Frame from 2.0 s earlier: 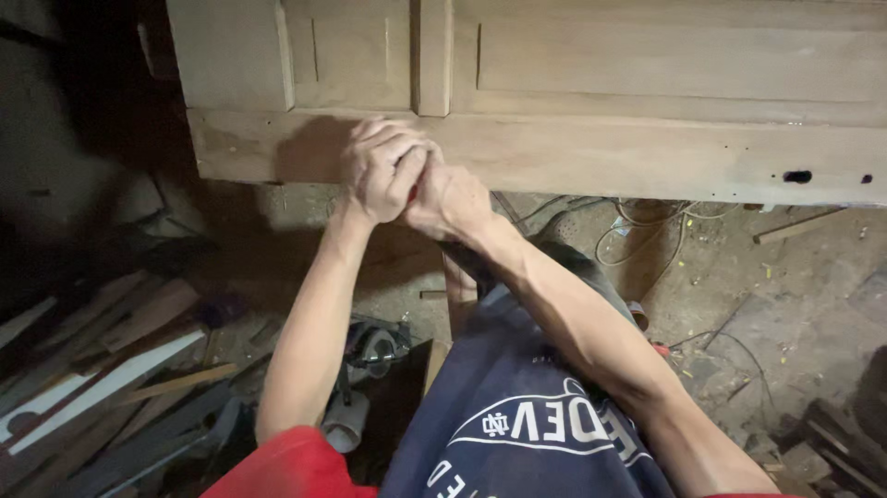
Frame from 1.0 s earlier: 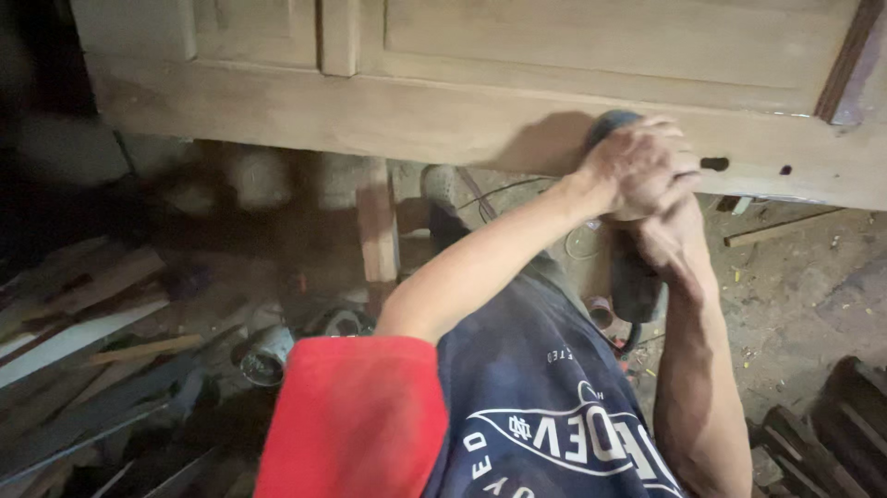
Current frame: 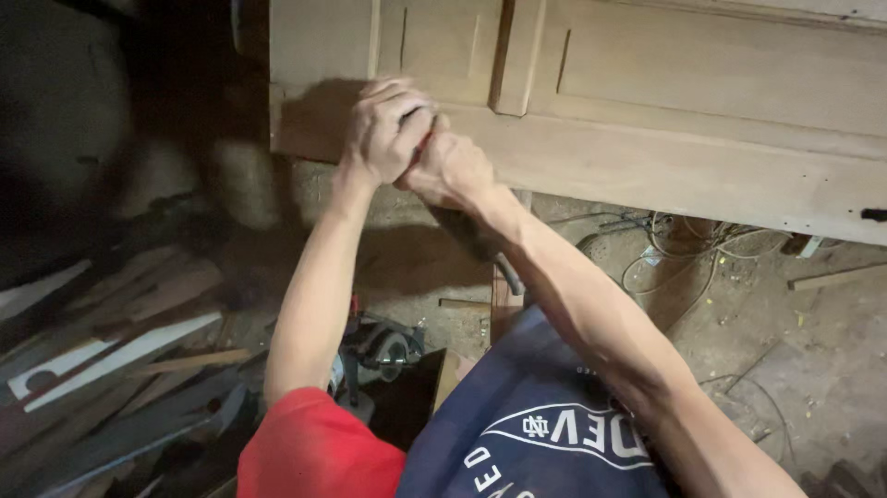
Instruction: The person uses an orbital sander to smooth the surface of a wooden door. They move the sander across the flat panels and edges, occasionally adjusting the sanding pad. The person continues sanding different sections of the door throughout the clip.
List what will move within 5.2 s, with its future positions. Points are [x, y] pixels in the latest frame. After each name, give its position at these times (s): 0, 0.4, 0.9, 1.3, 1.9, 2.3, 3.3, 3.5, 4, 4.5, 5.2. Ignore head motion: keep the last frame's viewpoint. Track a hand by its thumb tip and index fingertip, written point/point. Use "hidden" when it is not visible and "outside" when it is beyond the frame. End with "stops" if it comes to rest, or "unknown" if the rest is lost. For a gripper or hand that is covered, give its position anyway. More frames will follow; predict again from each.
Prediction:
gray, red and black corded sander: [432, 177] [536, 196] [618, 218] [496, 201] [667, 265] [502, 217] outside outside outside outside outside
left hand: [427, 110]/[433, 111] [544, 132]/[543, 134] [661, 165]/[655, 159] [493, 137]/[498, 129] [724, 239]/[717, 226] [492, 161]/[496, 149] [757, 188]/[766, 139] [753, 187]/[761, 139] [753, 188]/[761, 138] [751, 185]/[757, 136] [738, 185]/[753, 138]
right hand: [412, 150]/[439, 116] [506, 171]/[537, 146] [607, 200]/[619, 177] [486, 170]/[502, 153] [667, 258]/[675, 234] [480, 204]/[490, 179] [883, 245]/outside outside outside outside outside

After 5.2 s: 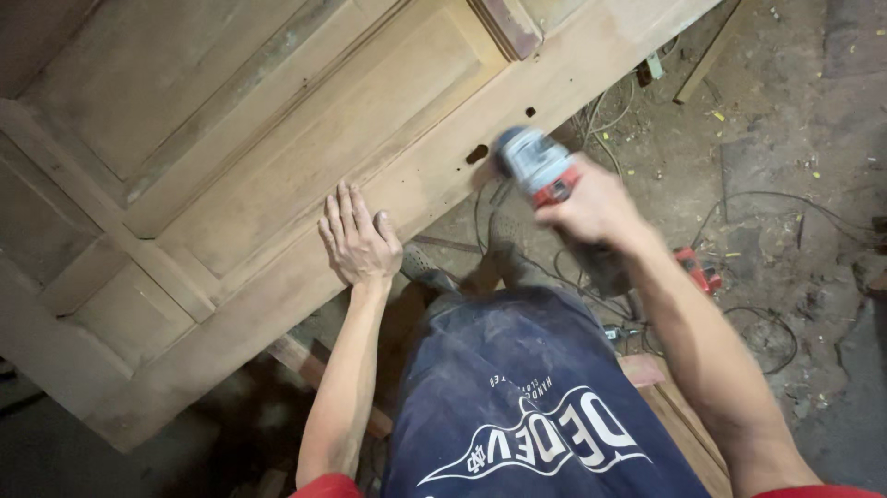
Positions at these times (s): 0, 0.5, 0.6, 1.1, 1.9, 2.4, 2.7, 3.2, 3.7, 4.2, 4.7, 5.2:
gray, red and black corded sander: [565, 205] [506, 200] [437, 232] [212, 397] [370, 292] [232, 390] [175, 402] [255, 366] [513, 170] [685, 36] [522, 145] [589, 94]
left hand: [385, 216]/[353, 188] [376, 215]/[343, 189] [347, 235]/[317, 218] [166, 419]/[140, 399] [362, 283]/[356, 250] [181, 403]/[174, 378] [138, 449]/[117, 449] [174, 421]/[158, 417] [397, 189]/[360, 176] [447, 151]/[406, 130] [434, 156]/[389, 137] [438, 154]/[398, 138]
right hand: [537, 218]/[560, 174] [480, 210]/[478, 185] [413, 245]/[407, 219] [193, 407]/[211, 364] [358, 284]/[354, 270] [219, 374]/[221, 354] [148, 426]/[157, 399] [238, 395]/[238, 335] [484, 192]/[485, 151] [653, 55]/[660, 36] [499, 164]/[512, 127] [560, 114]/[570, 92]

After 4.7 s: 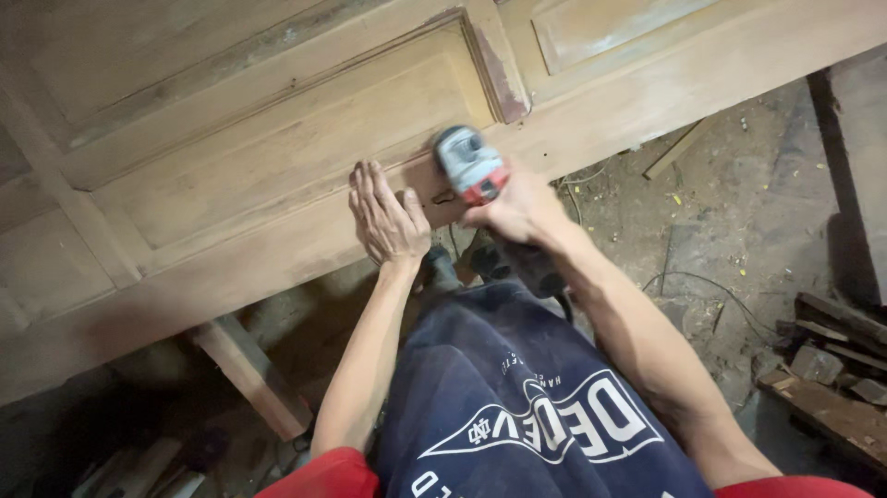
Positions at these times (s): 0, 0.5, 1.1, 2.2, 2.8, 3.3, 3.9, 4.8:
gray, red and black corded sander: [495, 208] [566, 179] [573, 189] outside [703, 150] [808, 80] [756, 95] outside
left hand: [412, 191]/[372, 162] [416, 189]/[382, 164] [445, 182]/[409, 153] [727, 78]/[706, 29] [562, 106]/[536, 86] [537, 132]/[492, 111] [628, 97]/[594, 68] outside
right hand: [470, 221]/[491, 187] [536, 190]/[550, 171] [544, 200]/[566, 165] outside [693, 167]/[697, 108] [769, 79]/[775, 45] [736, 101]/[746, 61] outside

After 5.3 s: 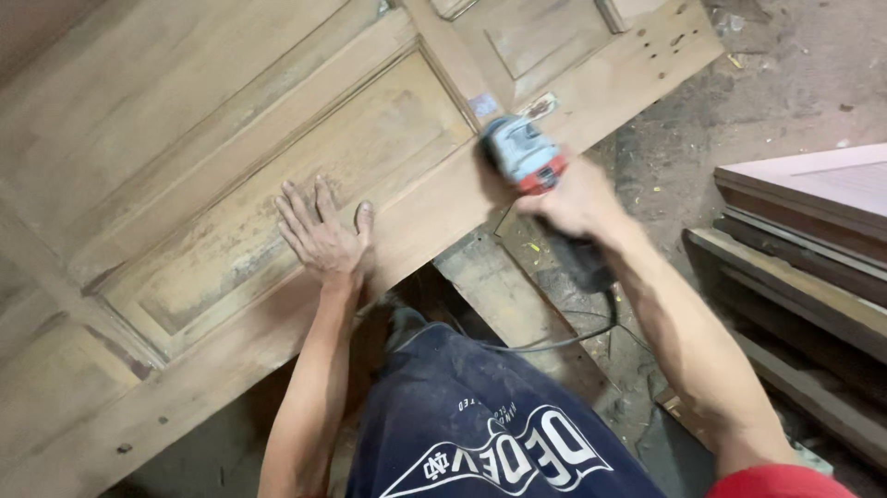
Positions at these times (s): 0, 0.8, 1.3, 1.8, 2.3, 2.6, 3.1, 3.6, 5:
gray, red and black corded sander: [550, 198] [741, 79] [593, 169] [605, 146] [677, 106] [705, 58] [735, 122] [692, 156] [571, 210]
left hand: [367, 203]/[318, 178] [414, 170]/[368, 133] [413, 168]/[366, 132] [412, 167]/[364, 131] [412, 170]/[365, 135] [412, 170]/[369, 136] [413, 168]/[368, 134] [415, 169]/[372, 131] [401, 163]/[365, 129]
right hand: [524, 205]/[549, 158] [709, 69]/[721, 60] [564, 174]/[588, 135] [565, 155]/[573, 127] [650, 103]/[659, 84] [677, 50]/[689, 40] [714, 115]/[724, 95] [664, 155]/[680, 130] [547, 218]/[561, 186]

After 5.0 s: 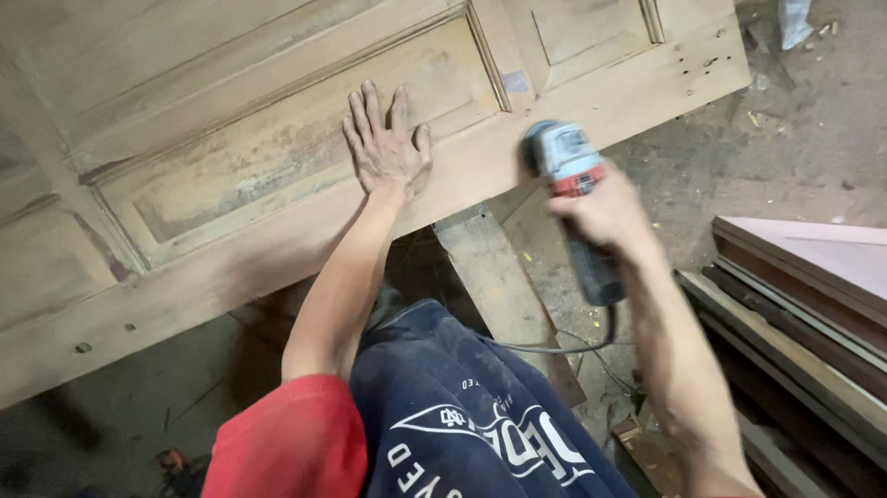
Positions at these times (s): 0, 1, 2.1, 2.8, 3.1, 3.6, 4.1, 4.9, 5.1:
gray, red and black corded sander: [579, 205] [533, 186] [702, 139] [519, 197] [597, 163] [511, 243] [641, 190] [732, 130] [638, 166]
left hand: [424, 128]/[396, 86] [418, 157]/[377, 123] [427, 136]/[379, 100] [384, 183]/[342, 153] [387, 182]/[344, 152] [389, 179]/[344, 147] [389, 180]/[342, 149] [444, 172]/[408, 136] [442, 170]/[397, 132]
right hand: [555, 207]/[574, 181] [504, 190]/[527, 159] [675, 133]/[695, 114] [488, 204]/[510, 168] [567, 164]/[575, 137] [488, 249]/[518, 210] [611, 186]/[624, 169] [707, 122]/[715, 114] [615, 158]/[623, 141]

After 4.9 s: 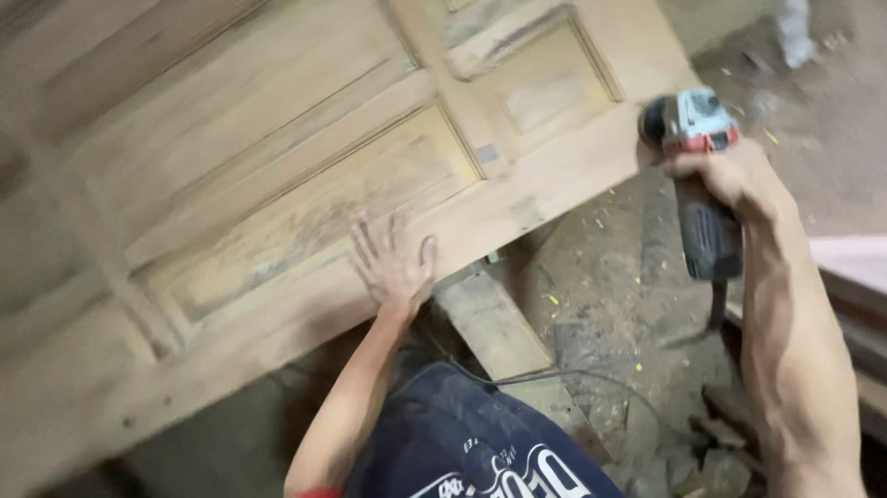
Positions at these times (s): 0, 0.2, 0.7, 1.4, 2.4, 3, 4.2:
gray, red and black corded sander: [703, 177] [613, 220] [382, 327] [179, 347] [147, 309] [182, 351] [157, 324]
left hand: [432, 243]/[397, 213] [430, 241]/[387, 211] [237, 329]/[194, 334] [115, 386]/[74, 396] [115, 384]/[78, 392] [114, 386]/[78, 394] [120, 368]/[75, 369]
right hand: [675, 172]/[684, 163] [589, 215]/[597, 198] [364, 341]/[360, 310] [181, 370]/[169, 342] [158, 328]/[142, 313] [192, 366]/[170, 344] [156, 349]/[157, 320]

